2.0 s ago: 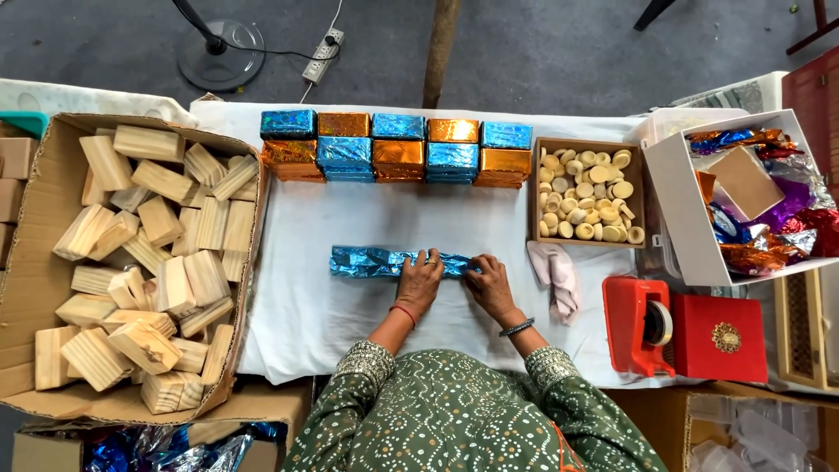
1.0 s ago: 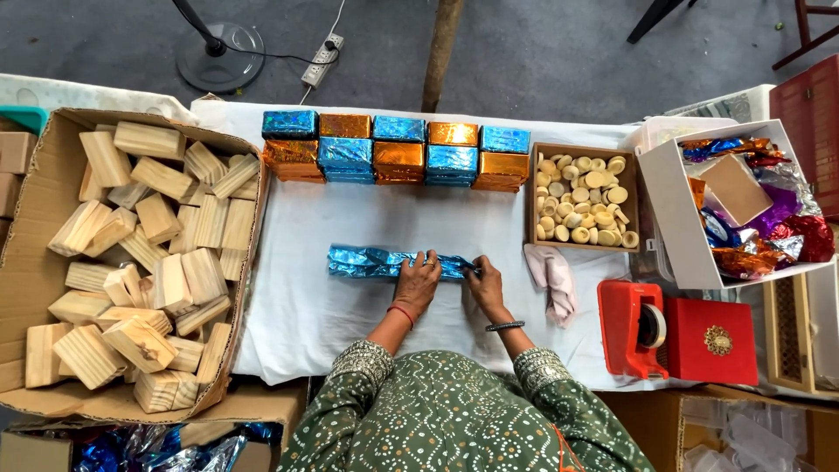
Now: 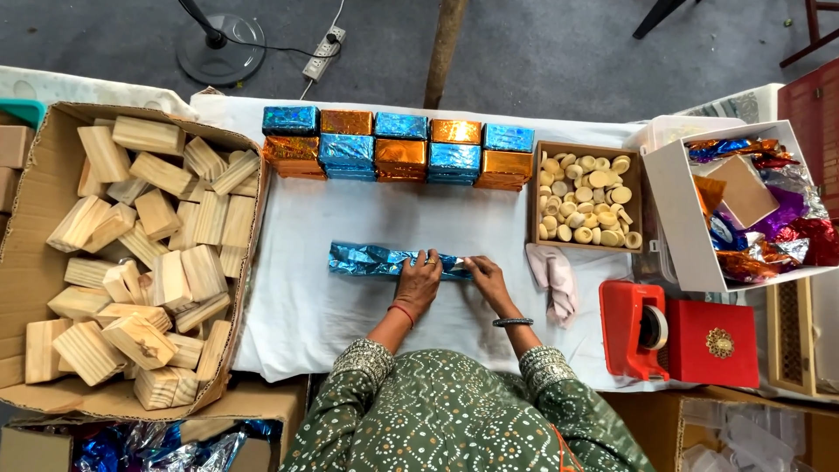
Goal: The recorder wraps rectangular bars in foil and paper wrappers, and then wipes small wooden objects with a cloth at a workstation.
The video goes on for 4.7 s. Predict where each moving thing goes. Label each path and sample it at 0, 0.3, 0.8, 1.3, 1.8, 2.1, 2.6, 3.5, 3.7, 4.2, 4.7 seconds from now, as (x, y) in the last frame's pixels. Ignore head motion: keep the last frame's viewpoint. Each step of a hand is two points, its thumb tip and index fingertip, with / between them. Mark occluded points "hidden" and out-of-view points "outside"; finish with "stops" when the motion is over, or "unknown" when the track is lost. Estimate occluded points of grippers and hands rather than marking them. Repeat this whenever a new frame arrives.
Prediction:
block in blue foil wrapper: (401, 262) (402, 262) (403, 263) (401, 262) (397, 261) (392, 259) (384, 259) stops
left hand: (434, 273)/(435, 259) (433, 273)/(435, 258) (434, 274)/(437, 260) (433, 273)/(436, 256) (428, 279)/(430, 260) (424, 274)/(429, 257) (442, 279)/(424, 250) stops
right hand: (464, 260)/(459, 257) (460, 266)/(458, 259) (464, 268)/(467, 259) (464, 269)/(455, 259) (460, 267)/(452, 258) (448, 261)/(444, 252) (432, 257)/(431, 247) (442, 275)/(446, 252) (447, 262)/(446, 252) (443, 268)/(446, 251) (432, 260)/(431, 253)

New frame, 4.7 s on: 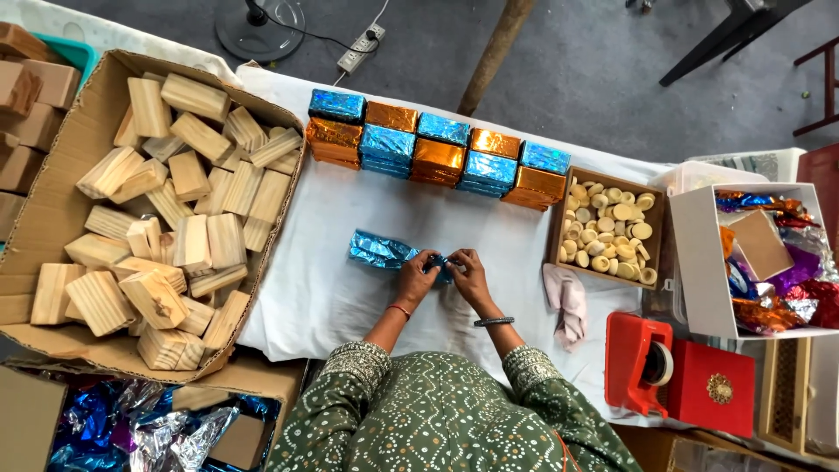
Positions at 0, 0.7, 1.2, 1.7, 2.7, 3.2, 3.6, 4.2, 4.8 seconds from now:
left hand: (440, 266)/(439, 253) (439, 259)/(437, 254) (439, 258)/(436, 251) (421, 248)/(422, 237) (423, 267)/(430, 258) (415, 282)/(424, 267) (415, 283)/(424, 268) (424, 288)/(427, 269) (428, 290)/(429, 258)
right hand: (447, 262)/(448, 255) (444, 272)/(451, 254) (434, 269)/(443, 267) (434, 276)/(432, 261) (430, 275)/(432, 271) (447, 257)/(450, 245) (435, 253)/(437, 250) (459, 245)/(462, 234) (433, 291)/(434, 261)

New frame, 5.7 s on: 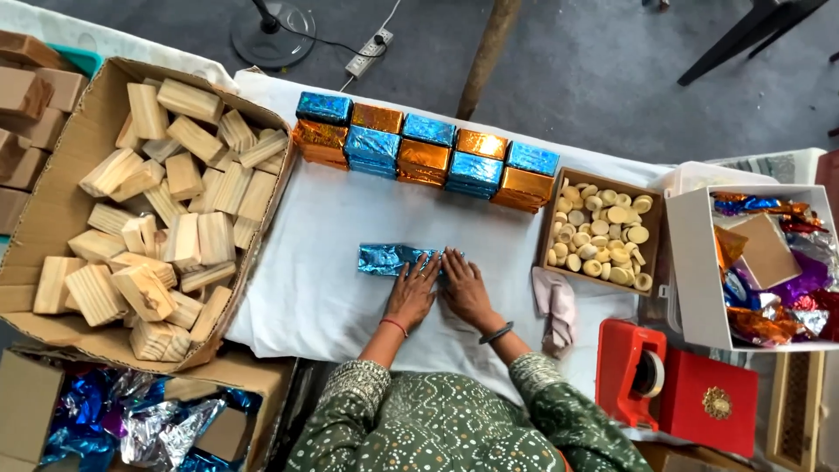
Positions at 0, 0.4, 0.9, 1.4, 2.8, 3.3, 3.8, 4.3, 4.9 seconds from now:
left hand: (436, 292)/(440, 259) (426, 289)/(436, 261) (416, 288)/(433, 257) (426, 283)/(434, 259) (408, 257)/(412, 238) (404, 257)/(406, 258) (406, 271)/(405, 267) (413, 267)/(411, 261) (380, 250)/(366, 236)
right hand: (445, 291)/(442, 254) (443, 284)/(448, 253) (447, 266)/(458, 246) (439, 264)/(436, 252) (427, 266)/(431, 251) (432, 268)/(412, 247) (432, 267)/(413, 249) (420, 272)/(416, 252) (419, 270)/(413, 254)

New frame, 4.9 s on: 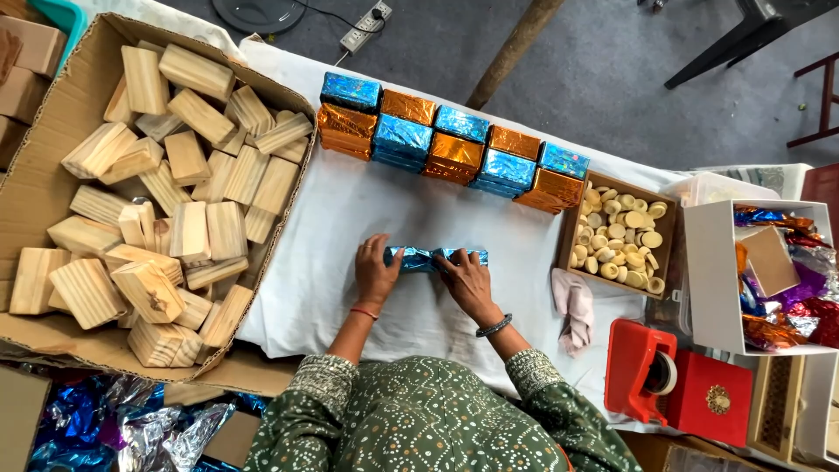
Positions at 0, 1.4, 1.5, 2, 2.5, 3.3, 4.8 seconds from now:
block in blue foil wrapper: (437, 260) (440, 259) (441, 258) (450, 257) (454, 258) (466, 257) (469, 254)
left hand: (402, 249)/(388, 233) (397, 257)/(396, 254) (400, 257)/(401, 254) (417, 254)/(417, 251) (424, 249)/(423, 248) (462, 248)/(461, 249) (456, 264)/(450, 225)
right hand: (441, 272)/(437, 255) (439, 270)/(437, 258) (439, 267)/(439, 257) (439, 267)/(444, 249) (443, 277)/(442, 256) (449, 268)/(458, 253) (462, 249)/(463, 251)

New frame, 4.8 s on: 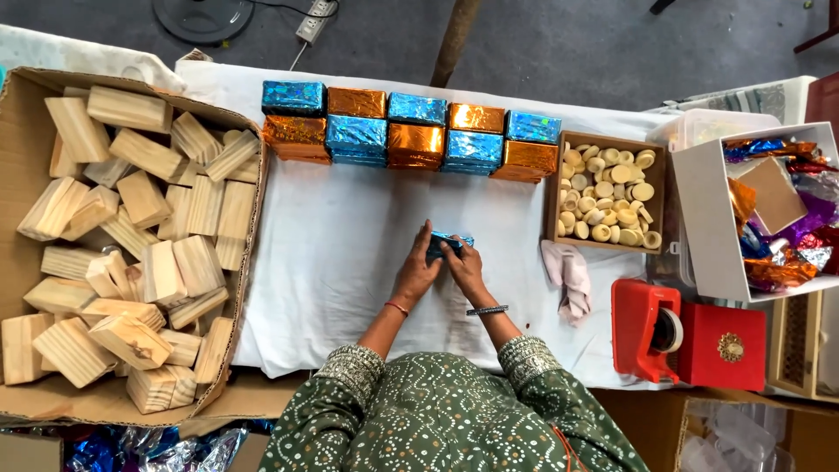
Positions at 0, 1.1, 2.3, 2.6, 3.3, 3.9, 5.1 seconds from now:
left hand: (438, 258)/(424, 220) (444, 260)/(429, 218) (433, 256)/(447, 220) (433, 257)/(445, 234) (439, 261)/(444, 234) (444, 261)/(445, 225) (431, 247)/(438, 225)
right hand: (442, 242)/(444, 243) (470, 225)/(459, 213) (454, 244)/(458, 245) (455, 245)/(458, 246) (458, 238)/(459, 241) (460, 241)/(464, 245) (444, 273)/(450, 243)

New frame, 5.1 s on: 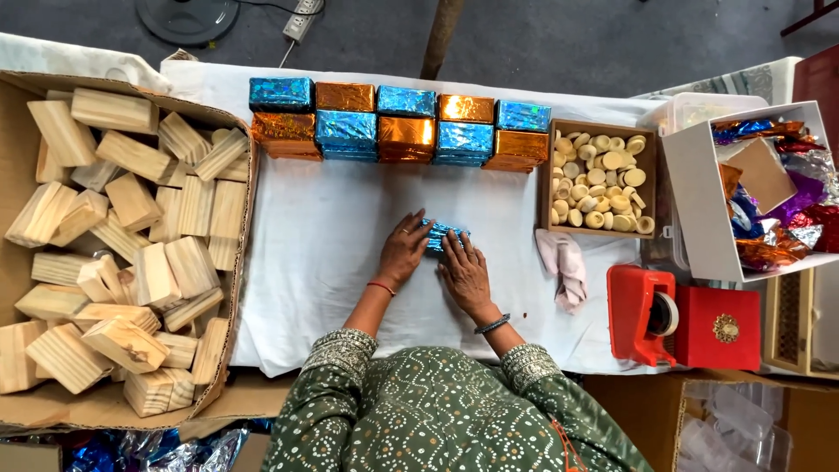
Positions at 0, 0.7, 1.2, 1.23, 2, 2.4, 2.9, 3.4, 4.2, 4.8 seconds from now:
left hand: (427, 239)/(433, 218) (432, 260)/(436, 231) (431, 241)/(432, 233) (431, 241)/(432, 234) (438, 261)/(438, 238) (437, 242)/(443, 220) (437, 243)/(430, 232) (446, 270)/(445, 237) (446, 271)/(442, 234) (438, 264)/(433, 235)
right hand: (441, 265)/(445, 235) (451, 246)/(450, 233) (449, 248)/(448, 236) (450, 248)/(447, 235) (446, 248)/(451, 232) (448, 248)/(450, 233) (451, 252)/(450, 235) (453, 250)/(454, 231) (450, 229)/(458, 231) (452, 230)/(459, 232)

